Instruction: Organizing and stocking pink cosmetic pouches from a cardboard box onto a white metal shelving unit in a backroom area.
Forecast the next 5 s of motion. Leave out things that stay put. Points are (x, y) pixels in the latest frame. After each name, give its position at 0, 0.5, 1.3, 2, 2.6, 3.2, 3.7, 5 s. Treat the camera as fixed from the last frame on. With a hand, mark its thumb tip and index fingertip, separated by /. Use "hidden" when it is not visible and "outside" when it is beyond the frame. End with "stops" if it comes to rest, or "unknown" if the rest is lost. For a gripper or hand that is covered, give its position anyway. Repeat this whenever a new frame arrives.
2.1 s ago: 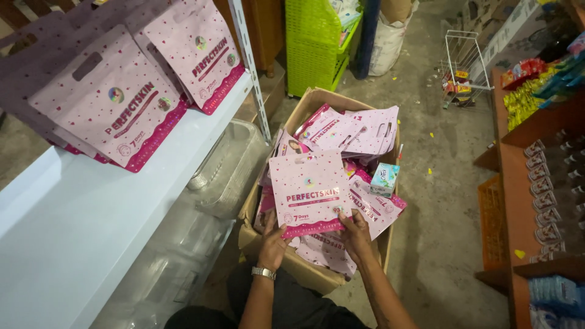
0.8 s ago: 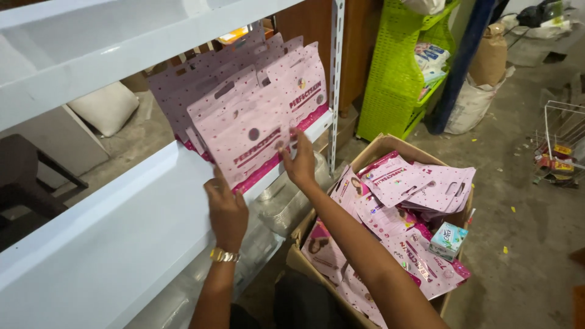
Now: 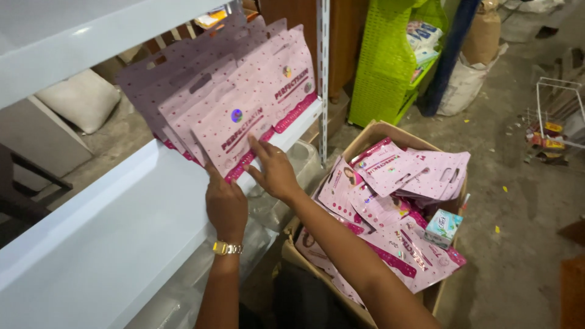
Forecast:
pink Perfectskin pouch: (234, 128) (233, 130) (248, 123) stops
pink Perfectskin pouch: (388, 265) (388, 265) (390, 268) (350, 248) (194, 288) (108, 224) (99, 168) (109, 142)
left hand: (234, 182)/(204, 161) (234, 185)/(206, 168) (351, 254)/(338, 242) (331, 239)/(330, 233) (175, 243)/(179, 235) (108, 242)/(76, 242) (109, 202)/(94, 210) (98, 190)/(88, 184)
right hand: (246, 166)/(252, 134) (279, 204)/(281, 177) (400, 272)/(400, 266) (374, 259)/(374, 261) (261, 242)/(257, 218) (187, 198)/(197, 191) (169, 170)/(167, 154) (145, 183)/(146, 162)

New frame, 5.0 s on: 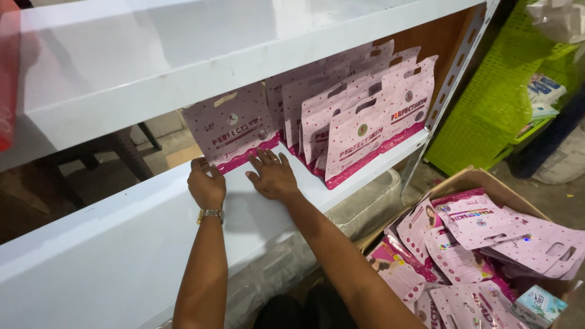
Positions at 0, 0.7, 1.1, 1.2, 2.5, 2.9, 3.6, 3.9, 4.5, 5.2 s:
pink Perfectskin pouch: (233, 130) (230, 106) stops
pink Perfectskin pouch: (399, 272) (399, 272) (401, 288) (399, 288) (392, 294) (356, 240) (238, 184) (230, 160) (247, 134) (253, 134)
left hand: (210, 168)/(204, 160) (342, 246)/(340, 235) (396, 303)/(400, 291) (391, 300)/(392, 289) (369, 272)/(371, 274) (345, 273)/(332, 247) (233, 232)/(210, 226) (226, 208)/(208, 200) (237, 182)/(224, 174) (238, 183)/(220, 158)
right hand: (248, 173)/(252, 154) (325, 269)/(319, 255) (423, 290)/(433, 273) (420, 292)/(430, 279) (428, 310)/(425, 306) (403, 247)/(402, 247) (280, 196)/(293, 167) (272, 179)/(286, 147) (277, 168)/(281, 145) (280, 168)/(286, 142)

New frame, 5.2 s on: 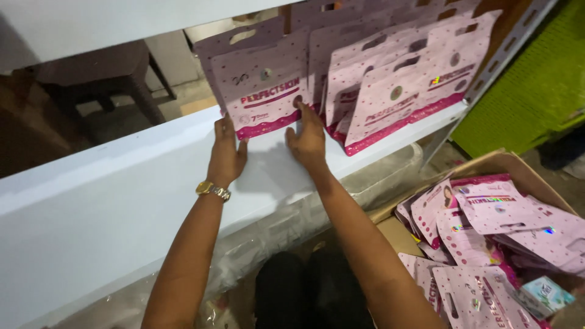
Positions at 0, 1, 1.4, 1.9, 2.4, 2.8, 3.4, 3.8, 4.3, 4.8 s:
pink Perfectskin pouch: (265, 89) (264, 86) (264, 87) (263, 86) (261, 117) stops
pink Perfectskin pouch: (431, 212) (431, 212) (431, 212) (431, 212) (431, 212) (431, 212) (443, 211) (471, 243) (456, 271) (426, 267)
left hand: (245, 140)/(228, 111) (235, 138)/(229, 129) (234, 138)/(229, 129) (232, 139)/(226, 131) (308, 176)/(309, 166) (414, 234)/(421, 219) (400, 264)/(401, 250) (409, 257)/(395, 238) (406, 263)/(395, 246) (385, 269)/(380, 255)
right hand: (290, 129)/(299, 101) (289, 130)/(294, 112) (288, 132)/(293, 113) (287, 132)/(292, 114) (314, 174)/(313, 154) (420, 223)/(417, 214) (415, 228)/(435, 218) (480, 276)/(464, 287) (495, 294)/(474, 282) (434, 299)/(432, 294)

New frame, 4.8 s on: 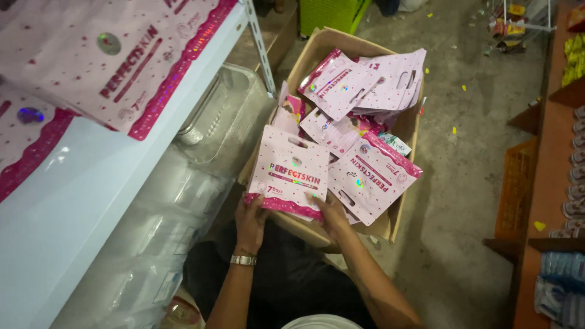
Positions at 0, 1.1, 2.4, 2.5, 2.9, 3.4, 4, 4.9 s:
pink Perfectskin pouch: (291, 174) (139, 201) (6, 135) (0, 134) (2, 128) (5, 126) (11, 116) (38, 139)
left hand: (261, 198)/(255, 188) (101, 262)/(57, 244) (4, 212)/outside outside (15, 218)/outside (26, 222)/outside (34, 227)/outside (40, 208)/(25, 203)
right hand: (312, 194)/(314, 188) (166, 189)/(167, 158) (60, 158)/(15, 104) (48, 161)/(12, 125) (46, 172)/(6, 159) (56, 164)/(15, 152) (53, 162)/(16, 142) (110, 167)/(89, 161)

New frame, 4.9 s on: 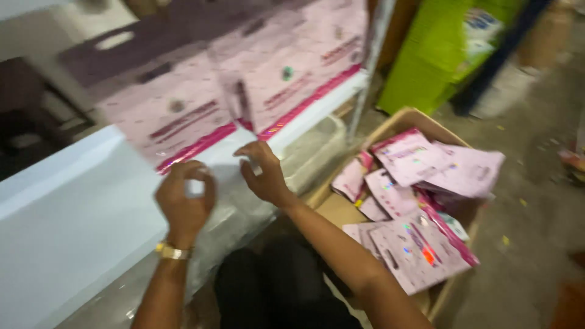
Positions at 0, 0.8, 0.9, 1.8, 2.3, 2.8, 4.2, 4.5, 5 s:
pink Perfectskin pouch: (420, 249) (429, 262) (421, 266) (371, 258) (386, 244) (386, 243) (205, 154) (194, 147) (194, 142)
left hand: (204, 172)/(201, 165) (374, 261)/(374, 257) (368, 262)/(368, 259) (365, 268)/(364, 267) (366, 261)/(366, 254) (361, 253)/(363, 244) (183, 187)/(163, 173) (178, 182)/(143, 168) (172, 183)/(155, 180)
right hand: (247, 162)/(242, 153) (459, 270)/(494, 272) (455, 274)/(481, 276) (411, 265)/(411, 268) (369, 283)/(369, 276) (417, 275)/(425, 273) (240, 164)/(247, 139) (228, 157)/(251, 131) (230, 153)/(236, 143)

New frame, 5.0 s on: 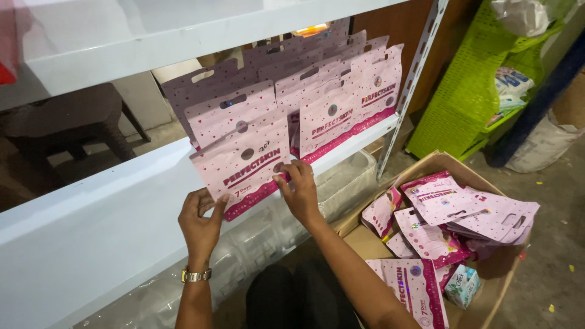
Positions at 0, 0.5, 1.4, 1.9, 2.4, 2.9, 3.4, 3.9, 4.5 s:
pink Perfectskin pouch: (247, 164) (249, 157) (251, 153) (251, 151) stops
pink Perfectskin pouch: (409, 289) (409, 289) (409, 289) (409, 289) (409, 289) (410, 290) (404, 265) (342, 217) (137, 234)
left hand: (226, 197)/(213, 193) (227, 202)/(214, 178) (229, 201)/(217, 177) (233, 202)/(210, 174) (262, 202)/(245, 194) (382, 261)/(383, 244) (374, 263)/(358, 244) (306, 234)/(311, 240) (83, 232)/(84, 233)
right hand: (275, 177)/(281, 169) (274, 180)/(281, 163) (278, 179)/(281, 166) (277, 180)/(278, 166) (306, 195)/(309, 184) (424, 269)/(437, 262) (431, 267)/(432, 264) (371, 232)/(377, 215) (214, 232)/(216, 206)

